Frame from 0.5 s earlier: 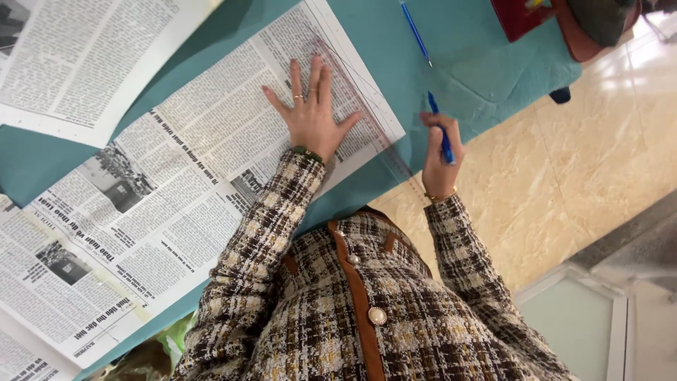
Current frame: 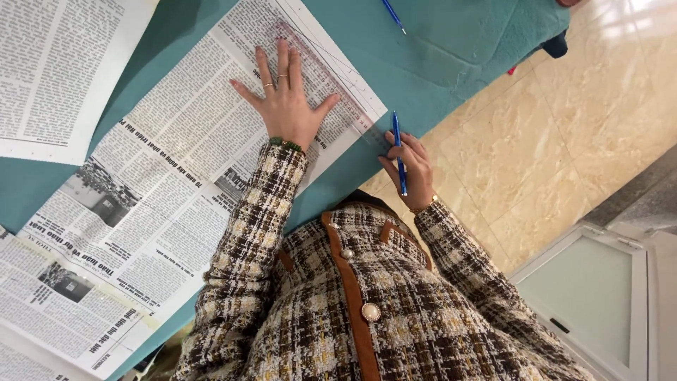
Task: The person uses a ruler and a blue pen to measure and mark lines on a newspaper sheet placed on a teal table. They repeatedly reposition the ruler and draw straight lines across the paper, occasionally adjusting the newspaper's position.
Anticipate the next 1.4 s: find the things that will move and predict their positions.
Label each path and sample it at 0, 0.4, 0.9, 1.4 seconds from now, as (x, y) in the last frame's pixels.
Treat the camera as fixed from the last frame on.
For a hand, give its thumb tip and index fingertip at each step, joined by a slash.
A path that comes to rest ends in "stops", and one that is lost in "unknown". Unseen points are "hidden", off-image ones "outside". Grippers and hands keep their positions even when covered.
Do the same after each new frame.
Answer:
blue pen: (400, 155) (399, 157) (385, 81) (326, 1)
right hand: (380, 156)/(390, 159) (380, 160)/(389, 163) (375, 86)/(367, 63) (300, 2)/(305, 6)

